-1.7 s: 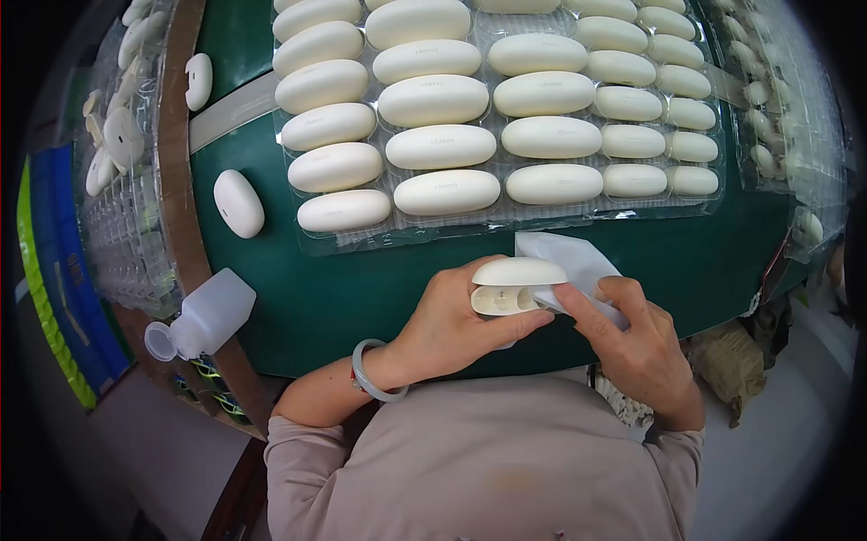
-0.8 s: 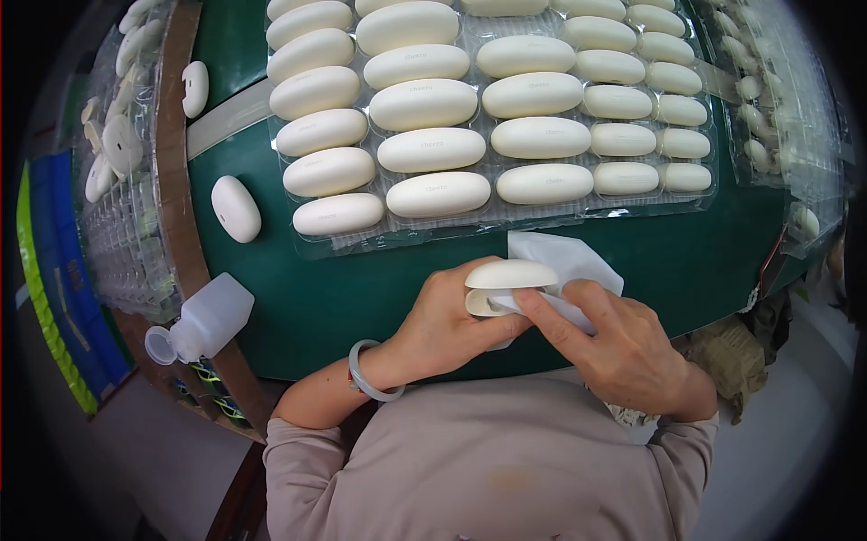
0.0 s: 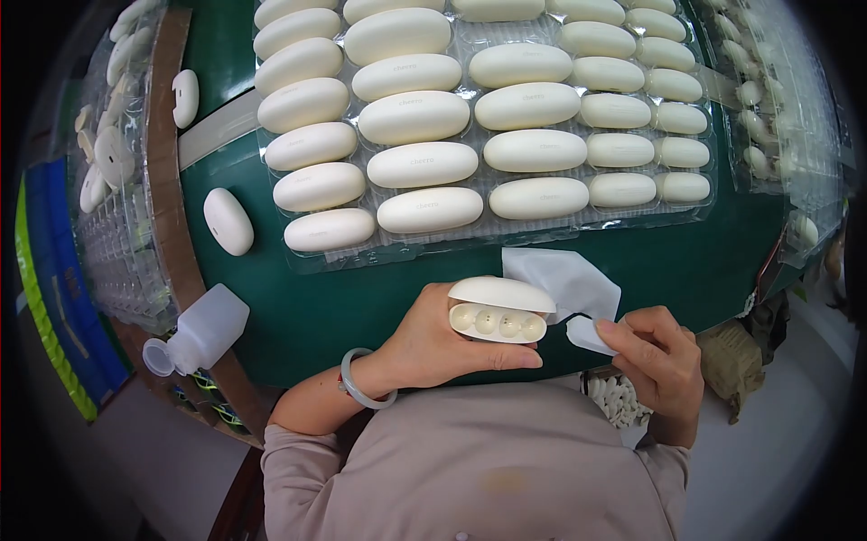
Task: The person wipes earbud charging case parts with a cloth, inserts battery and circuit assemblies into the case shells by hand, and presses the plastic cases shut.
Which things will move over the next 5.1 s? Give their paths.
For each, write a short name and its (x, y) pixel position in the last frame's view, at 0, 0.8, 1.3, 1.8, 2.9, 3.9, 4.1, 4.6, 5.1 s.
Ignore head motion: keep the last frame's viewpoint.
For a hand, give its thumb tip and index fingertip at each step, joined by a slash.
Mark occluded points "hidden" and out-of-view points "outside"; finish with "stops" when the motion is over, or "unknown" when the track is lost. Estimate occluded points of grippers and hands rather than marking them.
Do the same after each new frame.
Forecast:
white earbud case inner assembly with lid: (500, 310) (504, 341) (505, 322) (511, 320) (315, 401) (238, 389) (243, 394) (275, 392) (459, 357)
white wiping cloth: (566, 281) (566, 281) (566, 281) (566, 281) (375, 356) (168, 358) (174, 359) (196, 392) (574, 342)
flat white stick tool: (596, 337) (633, 264) (614, 330) (569, 354) hidden (664, 283) stops
left hand: (538, 369)/(536, 314) (527, 402)/(537, 344) (539, 386)/(539, 329) (530, 366)/(529, 311) (350, 455)/(344, 394) (264, 395)/(244, 372) (270, 399)/(251, 376) (313, 405)/(290, 374) (494, 403)/(495, 354)
right hand: (606, 361)/(600, 325) (650, 282)/(650, 249) (623, 338)/(617, 321) (582, 367)/(553, 356) (365, 405)/(382, 398) (196, 389)/(172, 377) (205, 383)/(182, 371) (173, 402)/(177, 383) (621, 377)/(600, 354)

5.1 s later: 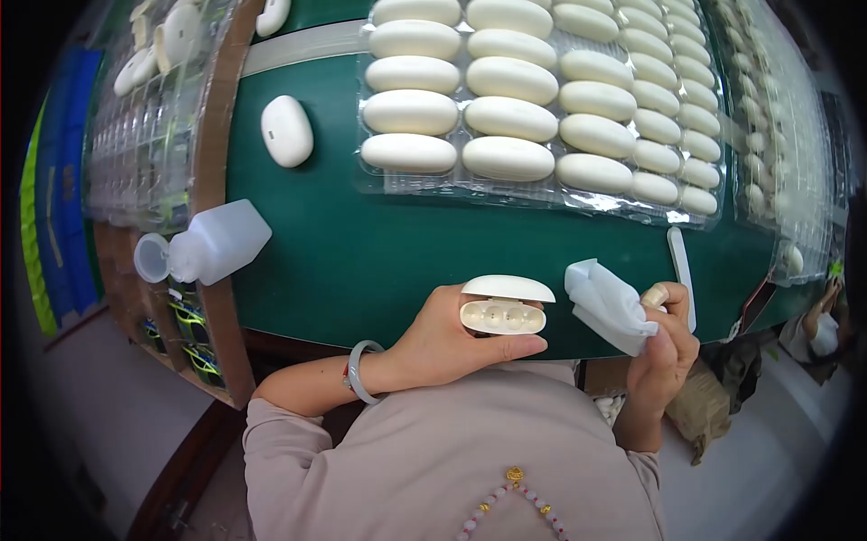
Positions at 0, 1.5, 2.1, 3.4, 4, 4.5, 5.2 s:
white earbud case inner assembly with lid: (505, 306) (524, 310) (506, 305) (522, 305) (514, 300) (524, 300) (508, 298)
white wiping cloth: (608, 306) (574, 292) (548, 286) (571, 308) (561, 294) (573, 310) (540, 288)
left hand: (538, 353)/(537, 309) (548, 337)/(543, 308) (537, 344)/(540, 315) (547, 342)/(549, 311) (548, 339)/(548, 314) (551, 343)/(551, 307) (543, 334)/(539, 313)
right hand: (652, 335)/(633, 315) (568, 336)/(563, 321) (544, 329)/(540, 320) (581, 345)/(579, 323) (578, 327)/(566, 314) (582, 339)/(584, 322) (547, 321)/(545, 301)

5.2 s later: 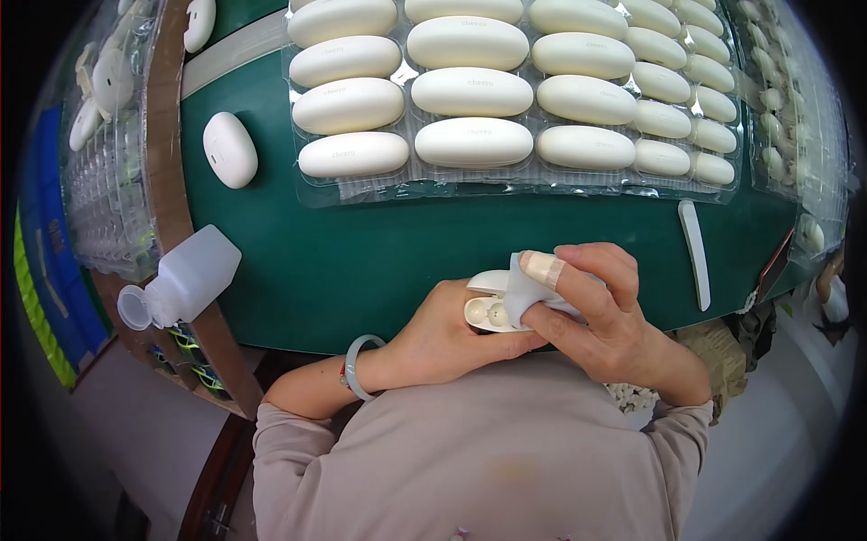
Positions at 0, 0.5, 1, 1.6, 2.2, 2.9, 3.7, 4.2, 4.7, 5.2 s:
white earbud case inner assembly with lid: (493, 300) (499, 304) (513, 308) (505, 303) (505, 304) (517, 309) (581, 260) (647, 222) (722, 215) (715, 223)
white wiping cloth: (528, 289) (550, 281) (573, 291) (590, 301) (576, 289) (579, 304) stops
left hand: (534, 341)/(530, 314) (537, 343)/(536, 312) (542, 352)/(541, 307) (538, 355)/(536, 305) (535, 351)/(538, 302) (535, 338)/(554, 265) (548, 343)/(531, 161) (603, 314)/(621, 149) outside outside
right hand: (539, 324)/(533, 309) (551, 335)/(542, 314) (575, 335)/(568, 324) (605, 335)/(610, 323) (605, 329)/(612, 318) (550, 410)/(567, 329) (593, 301)/(567, 213) (653, 270)/(621, 173) (757, 240)/(681, 137) (745, 246)/(673, 139)

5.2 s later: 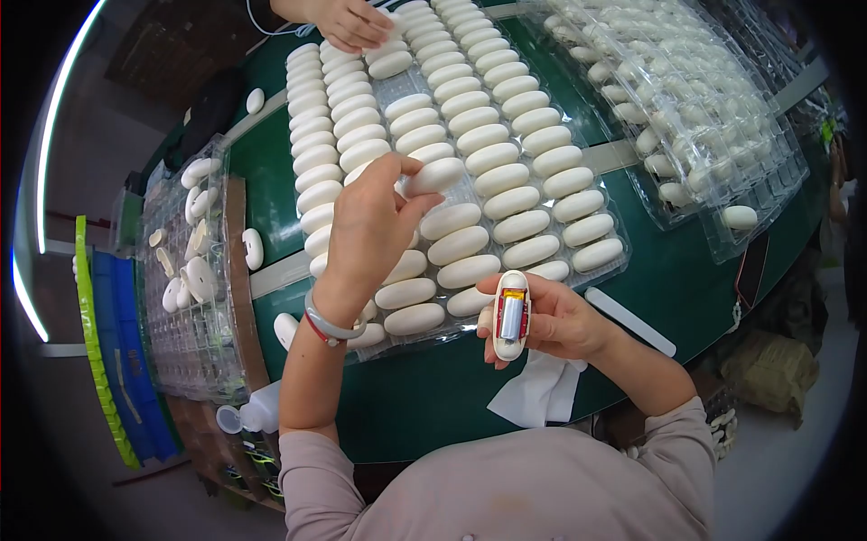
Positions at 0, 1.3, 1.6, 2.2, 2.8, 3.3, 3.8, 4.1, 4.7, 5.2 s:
white earbud case inner assembly with lid: (511, 315) (472, 355) (466, 358) (467, 372) (467, 377) (481, 396) (477, 405) (478, 404) (473, 406) (472, 407)
white earbud case outer shell: (433, 177) (457, 365) (451, 367) (457, 378) (452, 384) (467, 412) (461, 410) stops
white wiping cloth: (538, 390) (538, 390) (538, 390) (538, 390) (538, 390) (538, 390) (538, 390) (538, 390) (493, 382) (491, 400)
left hand: (428, 201)/(415, 172) (453, 394)/(444, 343) (459, 389)/(439, 341) (453, 425)/(380, 321) (462, 424)/(452, 348) (479, 442)/(478, 379) (477, 440)/(472, 379) (483, 439)/(473, 378) (474, 434)/(466, 376) (473, 432)/(469, 376)
right hand: (529, 318)/(475, 285) (477, 382)/(459, 341) (466, 385)/(451, 349) (484, 391)/(475, 388) (483, 400)/(470, 399) (487, 417)/(471, 399) (490, 433)/(483, 397) (517, 400)/(523, 366) (498, 406)/(471, 389) (502, 415)/(473, 407)

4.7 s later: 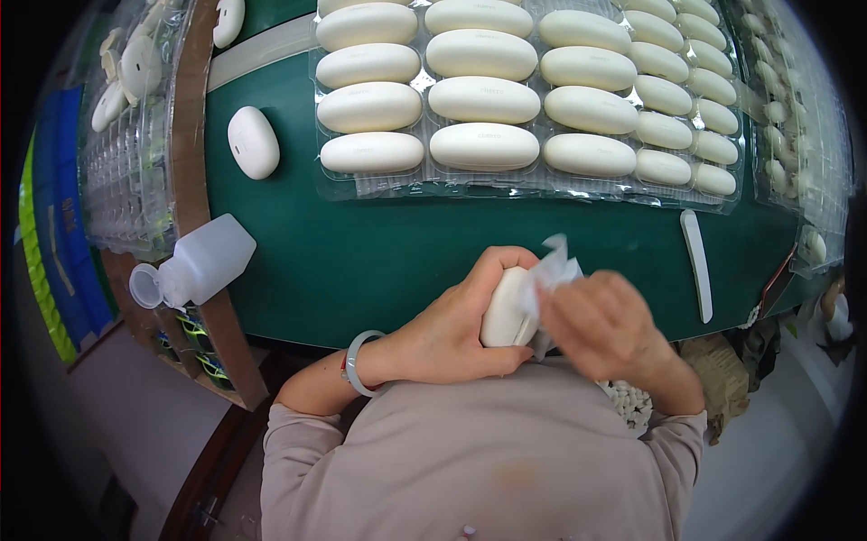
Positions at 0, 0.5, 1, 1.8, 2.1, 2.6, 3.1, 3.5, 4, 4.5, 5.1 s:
white earbud case inner assembly with lid: (528, 314) (527, 315) (536, 318) (549, 280) (562, 272) (556, 278) (571, 289) (556, 295) (552, 291) (548, 295) (548, 303)
white earbud case outer shell: (504, 310) (503, 303) (508, 312) (535, 314) (552, 309) (546, 315) (562, 325) (552, 331) (549, 326) (546, 330) (544, 334)
white wiping cloth: (551, 280) (541, 306) (585, 276) (633, 262) stops
left hand: (517, 355)/(531, 265) (517, 352)/(536, 267) (526, 365)/(544, 276) (507, 283)/(497, 199) (532, 343)/(502, 187) (536, 319)/(529, 214) (545, 377)/(564, 246) (531, 363)/(548, 272) (532, 360)/(545, 269) (529, 362)/(543, 274) (527, 360)/(543, 286)
right hand: (559, 322)/(544, 292) (559, 335)/(533, 317) (607, 282)/(607, 252) (529, 348)/(552, 279) (551, 339)/(584, 270) (529, 338)/(577, 268) (547, 353)/(589, 278) (540, 359)/(573, 274) (537, 357)/(569, 271) (533, 362)/(566, 274) (533, 364)/(570, 287)

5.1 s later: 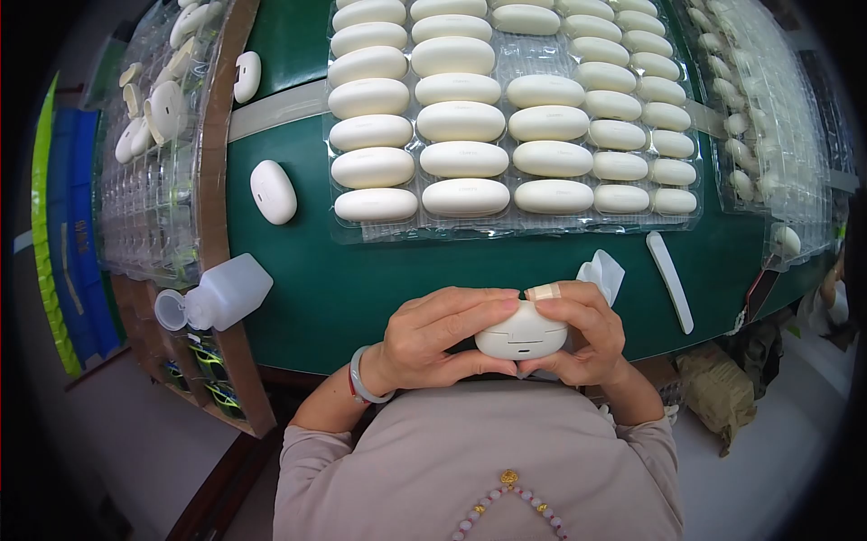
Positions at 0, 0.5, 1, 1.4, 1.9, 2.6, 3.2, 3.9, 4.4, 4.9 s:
white earbud case inner assembly with lid: (523, 319) (513, 329) (502, 328) (506, 291) (539, 268) (511, 302) (523, 310) (516, 282) (525, 277) (518, 286)
white earbud case outer shell: (522, 345) (520, 359) (517, 346) (535, 306) (555, 294) (511, 317) (520, 336) (514, 318) (527, 314) (518, 328)
left hand: (509, 368)/(515, 303) (482, 316)/(533, 259) (490, 324)/(504, 227) (480, 134)/(572, 188) (483, 167)/(548, 156) (515, 334)/(483, 225) (513, 346)/(497, 224) (500, 332)/(493, 280) (500, 337)/(487, 288) (491, 338)/(502, 300)
right hand: (516, 374)/(539, 304) (525, 389)/(518, 306) (515, 416)/(486, 303) (609, 145)/(486, 273) (660, 150)/(544, 267) (523, 323)/(528, 307) (571, 283)/(538, 303) (558, 306)/(540, 309) (527, 331)/(559, 286) (527, 337)/(544, 303)

